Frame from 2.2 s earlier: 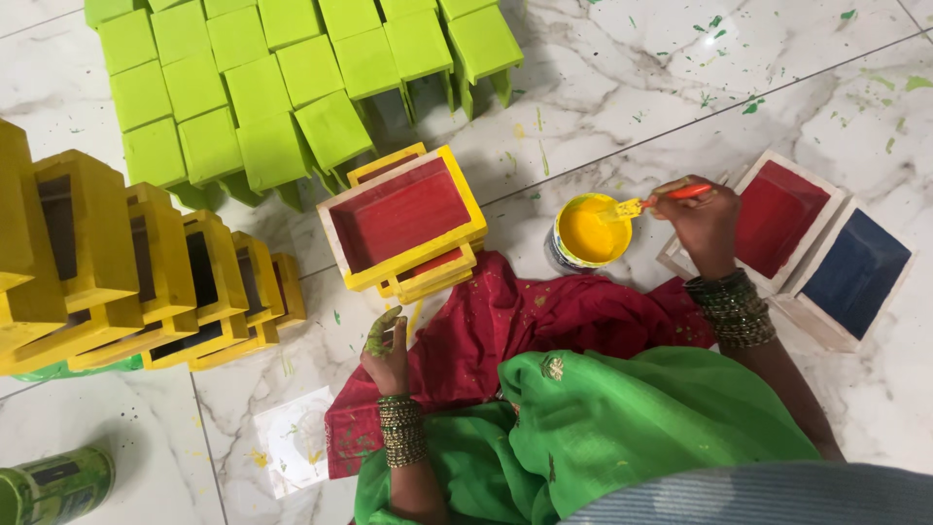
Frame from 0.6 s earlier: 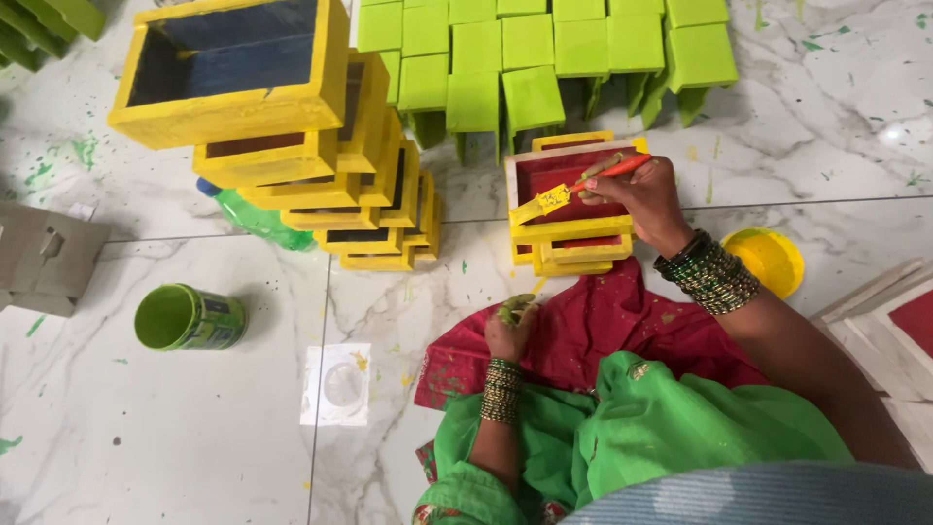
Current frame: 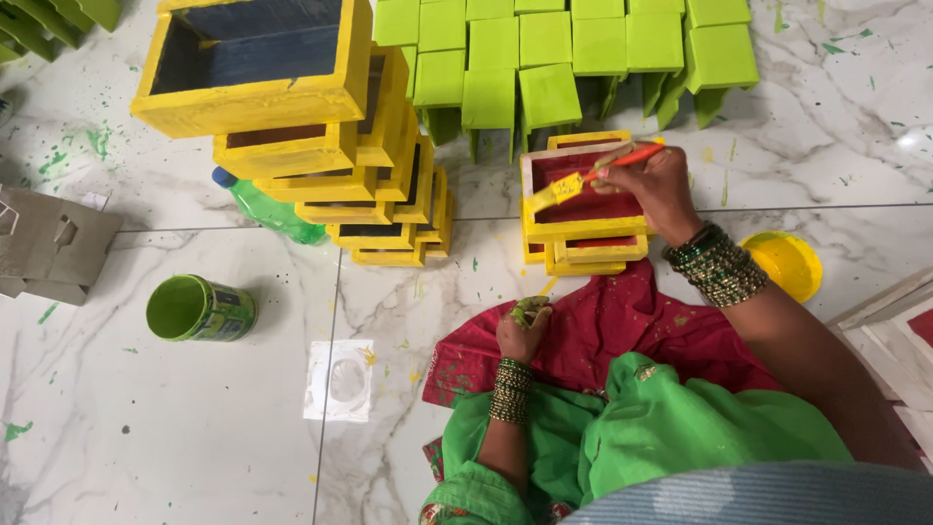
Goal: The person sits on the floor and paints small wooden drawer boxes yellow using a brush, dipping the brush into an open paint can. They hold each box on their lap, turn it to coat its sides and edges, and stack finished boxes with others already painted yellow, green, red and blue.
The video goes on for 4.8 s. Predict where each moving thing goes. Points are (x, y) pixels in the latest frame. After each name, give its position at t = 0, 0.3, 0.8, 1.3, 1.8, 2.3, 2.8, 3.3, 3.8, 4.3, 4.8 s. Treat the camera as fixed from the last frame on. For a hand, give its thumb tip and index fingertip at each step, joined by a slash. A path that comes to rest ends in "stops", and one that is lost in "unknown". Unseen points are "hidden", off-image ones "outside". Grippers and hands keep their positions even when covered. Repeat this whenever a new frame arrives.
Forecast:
orange-handled paintbrush: (595, 175) (588, 165) (589, 163) (584, 179) (579, 169) (579, 147) (586, 116) (589, 111) (618, 133) (641, 138) (595, 172)
left hand: (552, 303)/(545, 293) (547, 306)/(540, 297) (550, 304)/(543, 294) (554, 303)/(546, 293) (556, 300)/(549, 290) (558, 299)/(550, 290) (560, 298)/(551, 289) (562, 299)/(553, 290) (566, 302)/(558, 292) stops
right hand: (601, 167)/(600, 161) (591, 157)/(591, 153) (593, 163)/(594, 156) (590, 180)/(592, 173) (579, 167)/(580, 161) (576, 141)/(579, 137) (575, 108)/(576, 105) (578, 101)/(578, 97) (623, 140)/(613, 133) (641, 142)/(634, 136) (598, 178)/(591, 168)

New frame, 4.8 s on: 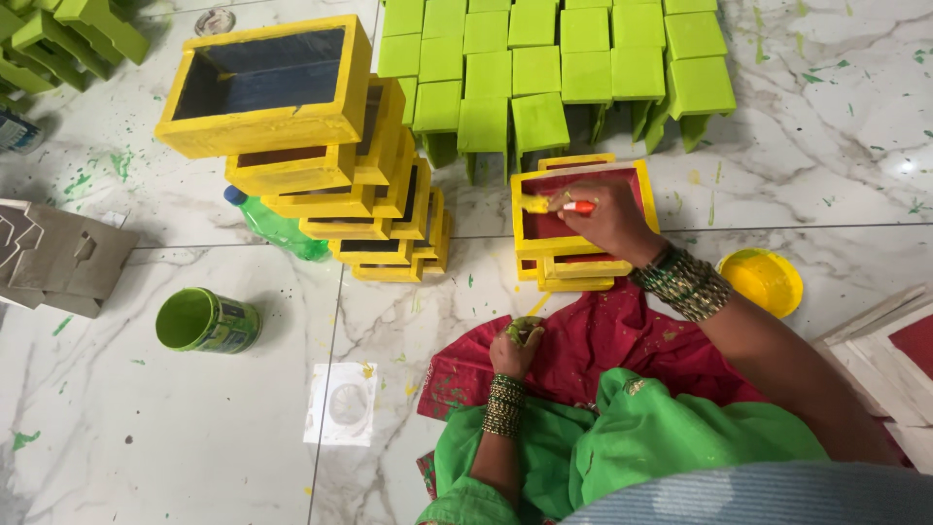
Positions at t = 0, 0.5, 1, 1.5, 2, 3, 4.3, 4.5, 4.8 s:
orange-handled paintbrush: (557, 206) (560, 222) (573, 171) (558, 176) (599, 179) (639, 179) (691, 172) (661, 178) (701, 169)
left hand: (545, 322)/(538, 312) (545, 324)/(538, 314) (546, 324)/(540, 314) (545, 325)/(538, 315) (550, 325)/(544, 315) (557, 326)/(551, 315) (563, 314)/(541, 284) (568, 312)/(541, 281) (578, 315)/(551, 281)
right hand: (560, 211)/(553, 202) (561, 228)/(556, 220) (565, 178)/(562, 173) (552, 176)/(548, 169) (602, 184)/(594, 178) (643, 182)/(638, 175) (689, 176)/(688, 168) (662, 186)/(660, 176) (701, 177)/(699, 167)

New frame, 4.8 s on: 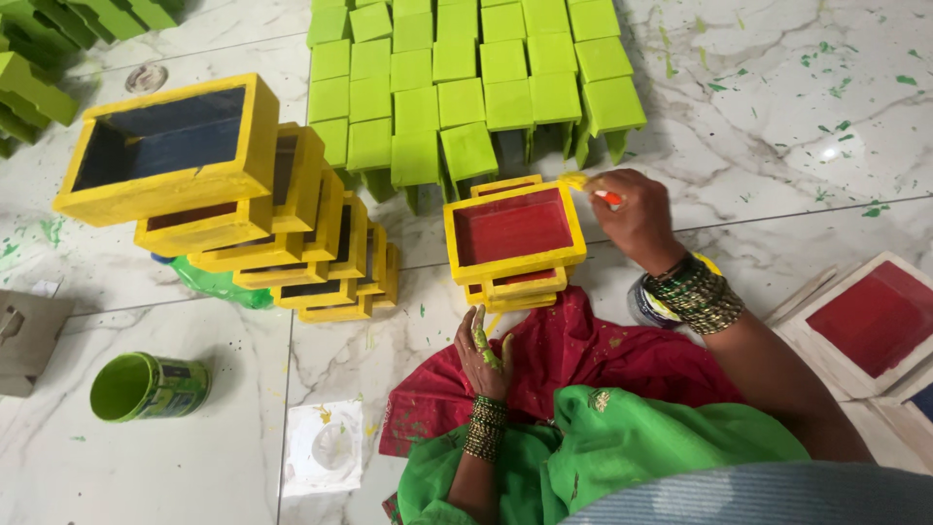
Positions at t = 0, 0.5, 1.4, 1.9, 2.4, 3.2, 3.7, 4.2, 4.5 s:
orange-handled paintbrush: (592, 190) (596, 184) (489, 183) (562, 177) (604, 165) (619, 223) (598, 261) (471, 253) (514, 258)
left hand: (510, 335)/(479, 305) (516, 333)/(487, 303) (505, 340)/(477, 311) (502, 344)/(475, 314) (518, 330)/(494, 301) (520, 332)/(494, 303) (514, 331)/(487, 300) (492, 333)/(476, 307) (490, 338)/(473, 312)
right hand: (594, 197)/(589, 188) (596, 192)/(592, 183) (483, 184)/(481, 178) (562, 177)/(562, 165) (609, 170)/(610, 162) (618, 233)/(615, 221) (604, 275)/(596, 260) (483, 259)/(471, 252) (527, 264)/(515, 255)

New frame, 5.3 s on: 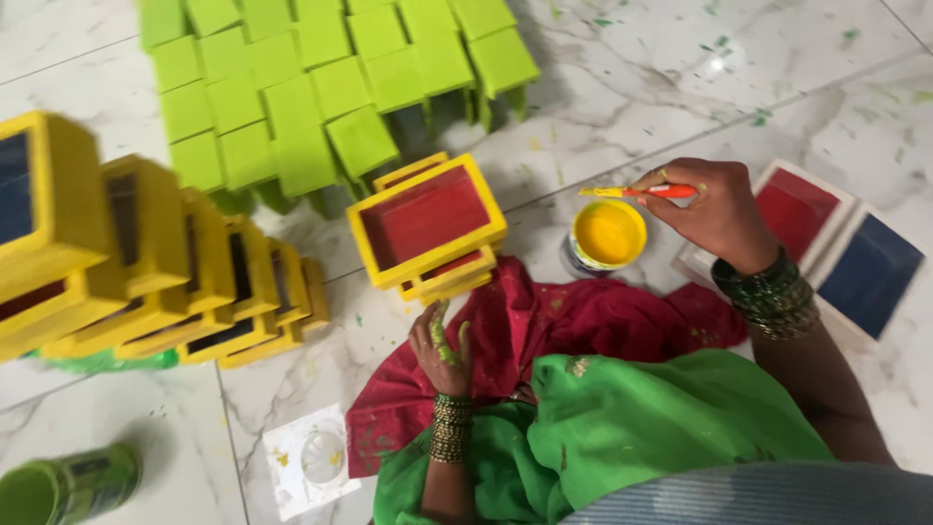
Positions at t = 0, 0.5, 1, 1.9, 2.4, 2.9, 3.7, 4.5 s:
orange-handled paintbrush: (639, 193) (683, 214) (776, 248) outside outside outside outside outside
bare wooden box with red interior: (793, 213) (793, 213) (793, 213) (793, 213) (793, 213) (793, 213) (793, 213) (637, 327)
left hand: (463, 321)/(443, 301) (550, 345)/(542, 299) (638, 403)/(637, 376) outside outside (758, 495)/(755, 457) (903, 270)/(907, 248) (756, 362)/(739, 335)
right hand: (645, 197)/(642, 181) (690, 218)/(692, 209) (778, 253)/(780, 239) outside outside outside outside outside

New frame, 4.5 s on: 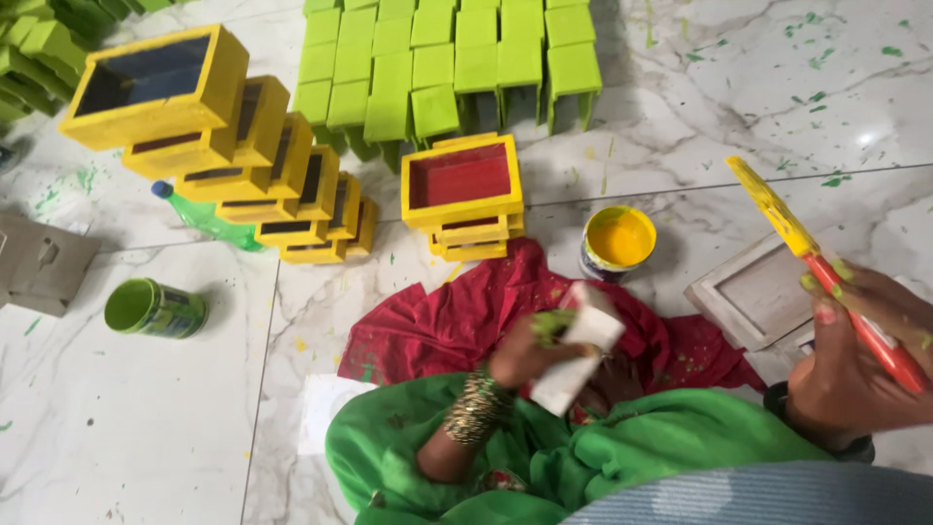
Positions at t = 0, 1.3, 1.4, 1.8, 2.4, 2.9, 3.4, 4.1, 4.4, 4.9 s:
orange-handled paintbrush: (819, 265) (613, 226) (606, 223) (583, 222) (634, 233) (642, 247) (639, 250) (636, 252) stops
bare wooden box with red interior: (577, 351) (476, 325) (470, 325) (464, 327) (467, 327) (469, 326) (472, 328) (500, 336) (484, 324) (489, 323)
left hand: (587, 355)/(588, 331) (438, 286)/(447, 279) (428, 286)/(439, 279) (413, 285)/(428, 276) (415, 290)/(429, 278) (419, 302)/(429, 284) (425, 313)/(434, 290) (451, 346)/(458, 321) (411, 296)/(422, 305) (401, 294)/(413, 309)
right hand: (833, 302)/(842, 294) (607, 224)/(612, 218) (600, 221)/(602, 216) (576, 218)/(575, 213) (644, 229)/(648, 222) (652, 247)/(656, 242) (649, 249)/(654, 245) (648, 254)/(652, 250) (638, 260)/(638, 256) (645, 262)/(649, 254)

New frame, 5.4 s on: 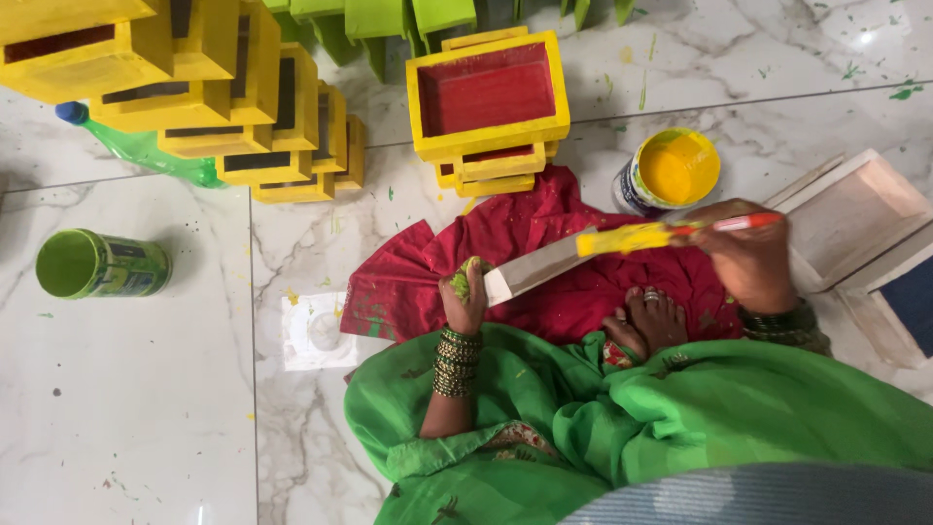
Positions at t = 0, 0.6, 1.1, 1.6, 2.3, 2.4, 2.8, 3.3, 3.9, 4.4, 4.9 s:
orange-handled paintbrush: (679, 232) (598, 258) (588, 259) (593, 262) (605, 263) (627, 255) (585, 279) (602, 258) (618, 249) (655, 236) (674, 237)
right hand: (701, 234)/(701, 226) (614, 259)/(611, 249) (607, 260)/(604, 252) (611, 265)/(610, 258) (620, 267)/(616, 260) (637, 259)/(635, 250) (603, 284)/(603, 275) (617, 264)/(616, 254) (633, 256)/(631, 249) (664, 241)/(662, 235) (680, 242)/(677, 231)

